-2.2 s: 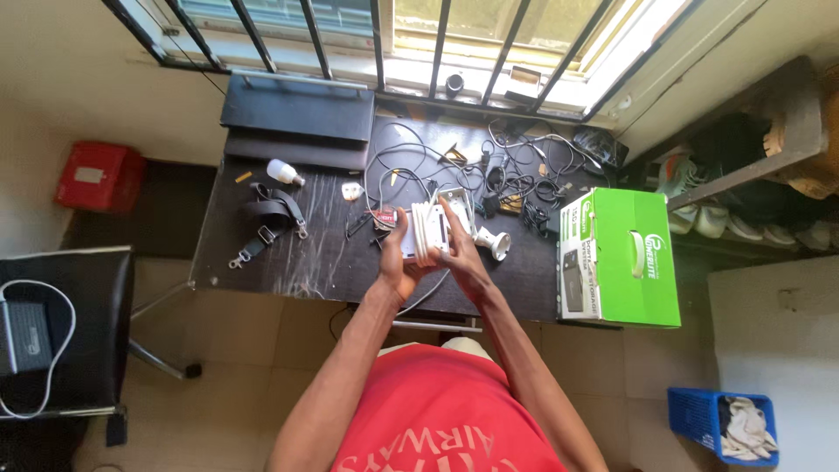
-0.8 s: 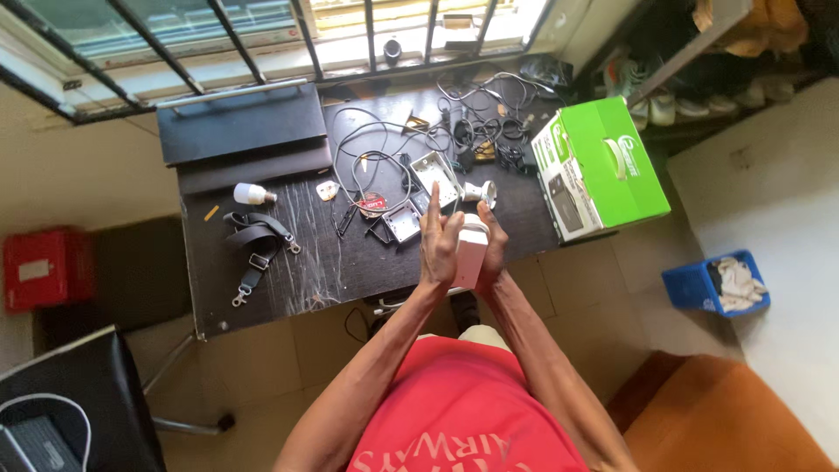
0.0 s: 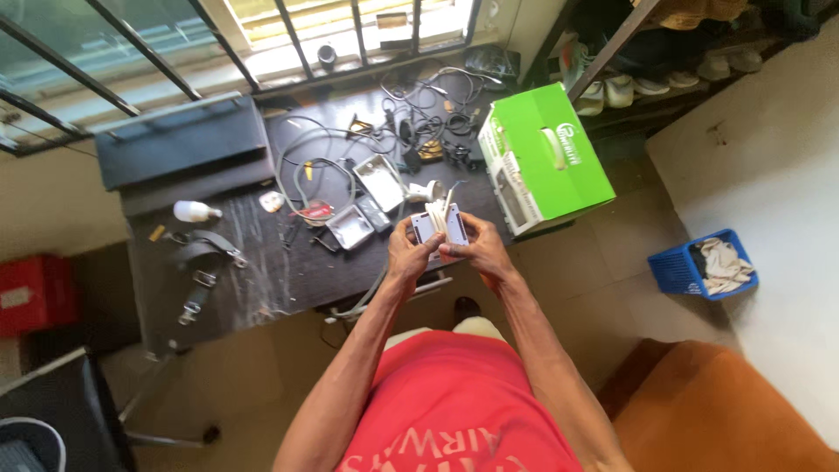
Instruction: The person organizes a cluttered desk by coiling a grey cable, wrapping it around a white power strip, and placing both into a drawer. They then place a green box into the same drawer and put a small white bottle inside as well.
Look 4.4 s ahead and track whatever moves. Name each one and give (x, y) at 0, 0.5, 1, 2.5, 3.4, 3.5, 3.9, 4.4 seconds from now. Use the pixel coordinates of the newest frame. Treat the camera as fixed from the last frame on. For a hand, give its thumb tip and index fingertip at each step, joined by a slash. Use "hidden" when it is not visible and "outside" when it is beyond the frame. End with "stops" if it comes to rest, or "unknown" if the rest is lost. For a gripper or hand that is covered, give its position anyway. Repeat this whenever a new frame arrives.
white power strip wrapped in its cord: (438, 226) (504, 198) (552, 148) (571, 110) stops
tangled black cable: (405, 135) (405, 135) (405, 135) (405, 135) (405, 135) (405, 135) (405, 135) (388, 136)
left hand: (441, 233)/(427, 219) (502, 201)/(487, 199) (550, 164)/(530, 154) (516, 187)/(487, 170) (400, 189)/(406, 192) (388, 189)/(393, 190) (375, 181)/(380, 180) (399, 179)/(402, 181)
right hand: (439, 250)/(441, 216) (513, 216)/(519, 187) (559, 167)/(575, 133) (492, 180)/(458, 192) (419, 193)/(417, 199) (435, 191)/(438, 189) (447, 136)/(453, 140) (422, 136)/(417, 140)

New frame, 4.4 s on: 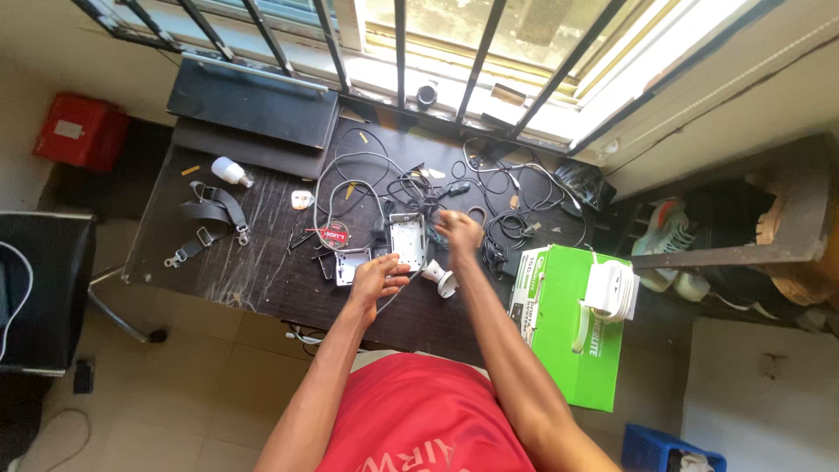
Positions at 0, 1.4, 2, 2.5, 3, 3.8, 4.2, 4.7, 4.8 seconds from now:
black power adapter with thin cord: (497, 258) (478, 265) (420, 273) (408, 277) (394, 266) (391, 271) (397, 274) (381, 299) (370, 281)
tangled black cable: (419, 194) (400, 201) stops
left hand: (393, 259)/(399, 257) (391, 272)/(399, 268) (403, 257)/(424, 258) (398, 264)/(412, 266) (378, 251)/(393, 256) (390, 263)/(390, 262) (396, 289)/(401, 264) (397, 276)/(399, 276) (368, 255)/(371, 254)
right hand: (451, 214)/(444, 214) (477, 266)/(488, 263) (437, 289)/(431, 294) (422, 276)/(431, 257) (478, 259)/(471, 253) (460, 264)/(463, 253) (432, 266)/(437, 253) (465, 277)/(477, 249) (480, 274)/(489, 251)

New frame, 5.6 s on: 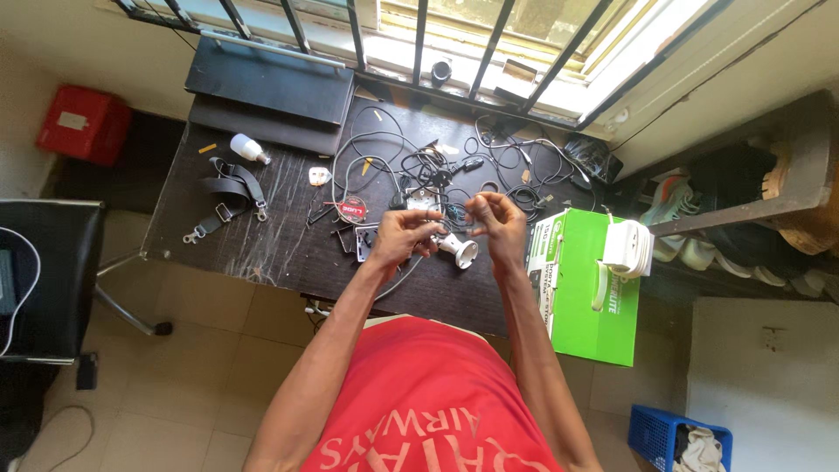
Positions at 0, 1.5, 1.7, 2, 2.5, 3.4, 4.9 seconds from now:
black power adapter with thin cord: (443, 228) (535, 188) (543, 183) (535, 206) stops
thick grey cable: (366, 164) (368, 178) (372, 188) (390, 189) (395, 211) (359, 218) (401, 229)
left hand: (436, 225)/(442, 216) (381, 311)/(373, 305) (388, 301)/(382, 302) (422, 222)/(414, 216) (313, 261)/(299, 230) (266, 273)/(272, 294) (440, 289)/(444, 281)
right hand: (474, 202)/(475, 196) (530, 168)/(526, 189) (527, 184)/(538, 180) (416, 310)/(404, 286) (321, 263)/(309, 275) (378, 289)/(372, 283) (452, 276)/(436, 273)

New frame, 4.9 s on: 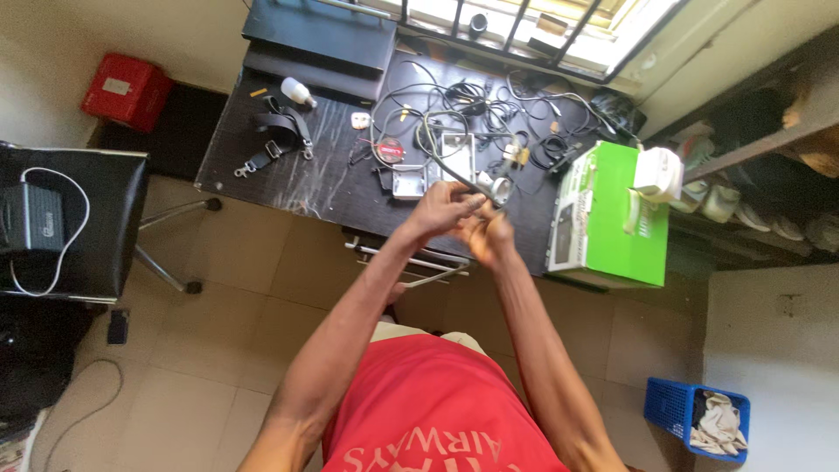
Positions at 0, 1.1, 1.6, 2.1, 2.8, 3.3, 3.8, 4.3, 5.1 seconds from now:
white power strip wrapped in its cord: (658, 174) (658, 174) (658, 174) (653, 165) (522, 209) (513, 196) stops
thick grey cable: (439, 151) (457, 150) (486, 131) stops
white lamp holder: (494, 187) (484, 179) (497, 110) stops
wooden drawer with black front and white handle: hidden hidden hidden hidden hidden (407, 257) (394, 254) (390, 270) (378, 295)
left hand: (479, 191)/(480, 191) (446, 162)/(456, 166) (525, 184)/(524, 180) (588, 192)/(583, 186) (446, 275)/(442, 268) (448, 292)/(442, 290) (427, 284)/(415, 258) (418, 323)/(403, 302) (423, 369)/(412, 371)
right hand: (484, 200)/(468, 198) (507, 160)/(479, 162) (562, 153)/(560, 147) (649, 172)/(696, 150) (498, 242)/(503, 196) (459, 236)/(453, 219) (443, 239)/(445, 217) (429, 246)/(435, 212) (432, 249)/(442, 213)

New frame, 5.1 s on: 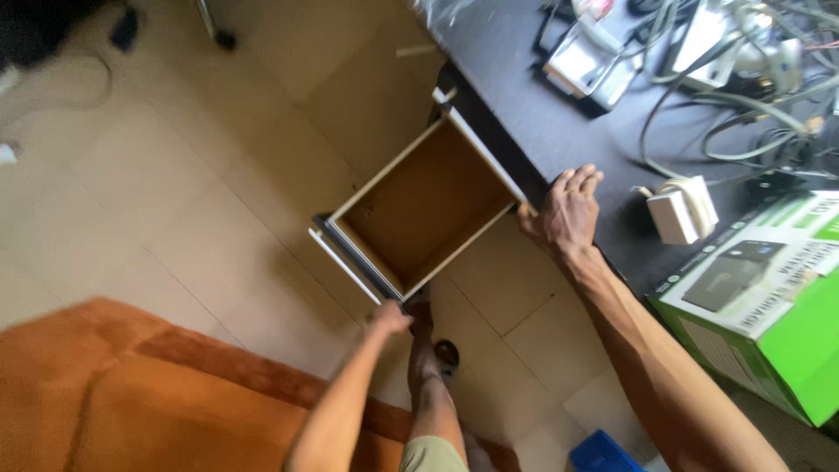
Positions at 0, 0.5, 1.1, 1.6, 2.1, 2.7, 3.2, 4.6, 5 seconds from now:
green Powerlite box: (767, 308) (767, 308) (779, 300) (773, 321) (761, 305) (762, 314) (772, 321) (627, 405) (455, 408)
wooden drawer with black front and white handle: (413, 210) (413, 230) stops
left hand: (411, 319)/(398, 312) (591, 336)/(576, 312) (793, 362)/(731, 331) (785, 345)/(778, 290) (813, 315)/(794, 259) outside/(795, 395) (789, 281)/(754, 245) (604, 445)/(594, 415) outside/(392, 448)
right hand: (527, 209)/(574, 173) (687, 256)/(696, 234) outside outside outside/(816, 328) (819, 295)/(800, 269) outside (777, 412)/(726, 399) (581, 395)/(532, 383)

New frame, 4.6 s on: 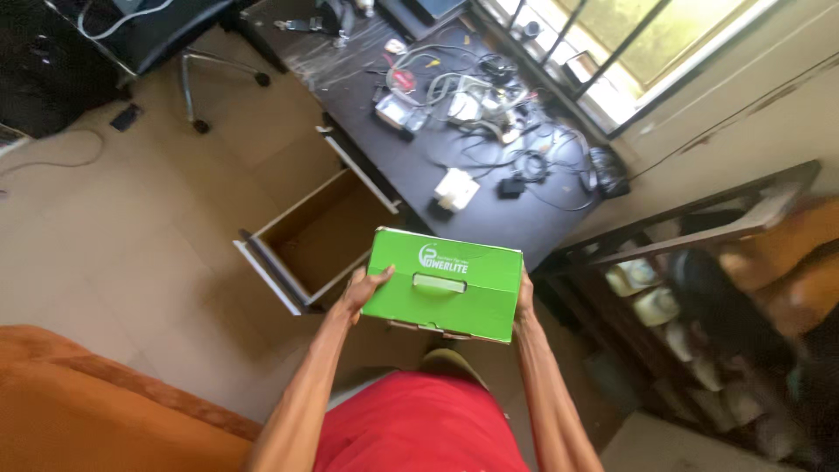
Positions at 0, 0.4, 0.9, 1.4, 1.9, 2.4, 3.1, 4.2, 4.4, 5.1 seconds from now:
green Powerlite box: (443, 285) (281, 272) (224, 196) (260, 153) (293, 168) (328, 183) (350, 182) (367, 183) (370, 180) (372, 154)
left hand: (394, 268)/(399, 266) (230, 263)/(241, 263) (181, 190)/(187, 188) (241, 150)/(243, 145) (271, 174)/(287, 159) (305, 189)/(313, 175) (331, 187)/(329, 184) (316, 238)/(319, 229) (314, 239)/(317, 230) (297, 243)/(303, 231)
right hand: (520, 257)/(492, 255) (377, 233)/(353, 239) (322, 187)/(308, 194) (336, 182)/(324, 193) (314, 226)/(325, 231) (338, 227)/(354, 231) (366, 216)/(369, 223) (362, 207)/(359, 215) (367, 203)/(366, 205) (332, 199)/(331, 201)

